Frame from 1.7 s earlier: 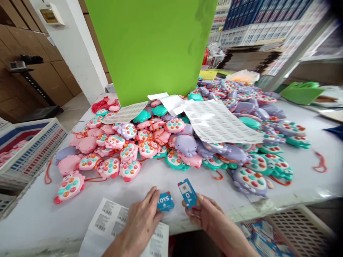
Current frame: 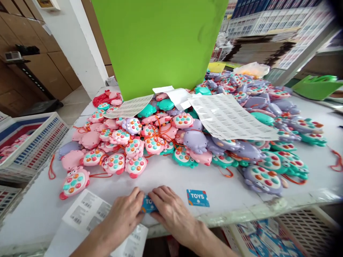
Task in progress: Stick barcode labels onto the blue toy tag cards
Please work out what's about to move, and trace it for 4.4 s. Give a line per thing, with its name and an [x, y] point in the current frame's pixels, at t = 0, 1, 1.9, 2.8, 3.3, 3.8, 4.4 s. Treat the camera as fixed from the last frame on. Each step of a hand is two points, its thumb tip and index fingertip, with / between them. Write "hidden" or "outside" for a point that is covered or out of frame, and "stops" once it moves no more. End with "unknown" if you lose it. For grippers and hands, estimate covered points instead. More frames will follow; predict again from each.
stack of blue TOYS cards: [150, 203] [138, 206] [130, 208] stops
blue TOYS tag card: [198, 198] [198, 198] [198, 198] [184, 202] stops
blue TOYS tag card: hidden [171, 204] [222, 197] [217, 195] [212, 199] [215, 207] [215, 207]
white barcode label sheet: [99, 228] [81, 248] [65, 256] [109, 242] outside outside outside
left hand: [137, 209]/[145, 203] [127, 215]/[133, 198] [121, 224]/[128, 204] [167, 231]/[166, 206] unknown
right hand: [151, 214]/[146, 202] [171, 212]/[163, 197] [229, 205]/[222, 188] [197, 230]/[184, 205] [220, 224]/[208, 202] outside outside

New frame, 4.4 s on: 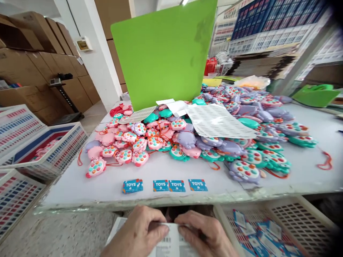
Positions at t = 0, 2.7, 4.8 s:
white barcode label sheet: [163, 243] [162, 234] hidden
right hand: [179, 226]/[173, 229] [165, 220]/[162, 227] unknown

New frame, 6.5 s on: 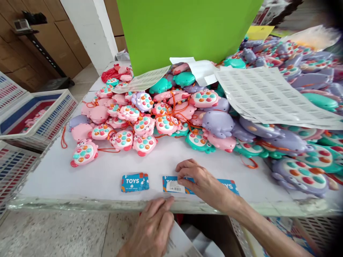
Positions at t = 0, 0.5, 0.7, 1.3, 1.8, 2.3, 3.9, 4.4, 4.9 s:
blue TOYS tag card: [173, 184] [173, 184] [173, 184] [173, 184] [173, 184] [172, 185] [161, 180] hidden hidden
white barcode label sheet: [185, 244] [183, 244] [183, 244] [183, 244] [183, 241] [181, 240] hidden hidden [180, 256]
small white barcode sticker: [176, 187] [175, 187] [174, 186] [175, 186] [175, 187] [173, 185] [161, 181] hidden hidden
left hand: [165, 218]/[173, 223] [165, 218]/[173, 222] [163, 218]/[172, 222] [161, 216]/[171, 219] [165, 213]/[173, 215] [161, 213]/[172, 214] unknown
right hand: [179, 179]/[179, 186] [177, 179]/[177, 187] [177, 179]/[177, 186] [177, 179]/[177, 186] [177, 177]/[178, 183] [167, 177]/[168, 165] [162, 199]/[166, 179] outside/[286, 236] [198, 250]/outside

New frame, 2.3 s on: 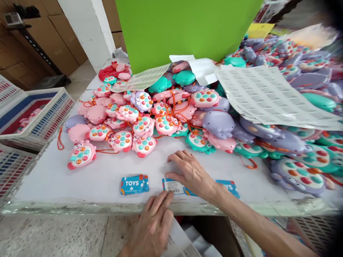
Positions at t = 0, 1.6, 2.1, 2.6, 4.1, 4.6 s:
blue TOYS tag card: [173, 186] [161, 182] hidden hidden hidden hidden
white barcode label sheet: [182, 243] hidden hidden outside [204, 242] [205, 239]
small white barcode sticker: [174, 187] [161, 183] hidden hidden hidden hidden
right hand: [167, 179]/[169, 166] [163, 201]/[166, 181] outside/[287, 238] [200, 253]/outside [202, 181]/[201, 188] [199, 181]/[199, 188]

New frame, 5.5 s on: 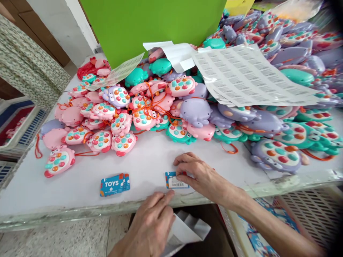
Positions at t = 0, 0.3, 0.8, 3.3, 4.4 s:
white barcode label sheet: [182, 231] [183, 232] [182, 231] outside outside
left hand: [168, 213]/[174, 220] [169, 211]/[174, 219] [164, 212]/[175, 218] [103, 240]/[109, 230] [149, 234]/[149, 255]
right hand: [178, 174]/[178, 182] [178, 174]/[178, 182] [178, 171]/[178, 178] [185, 252]/outside [167, 254]/[155, 242]

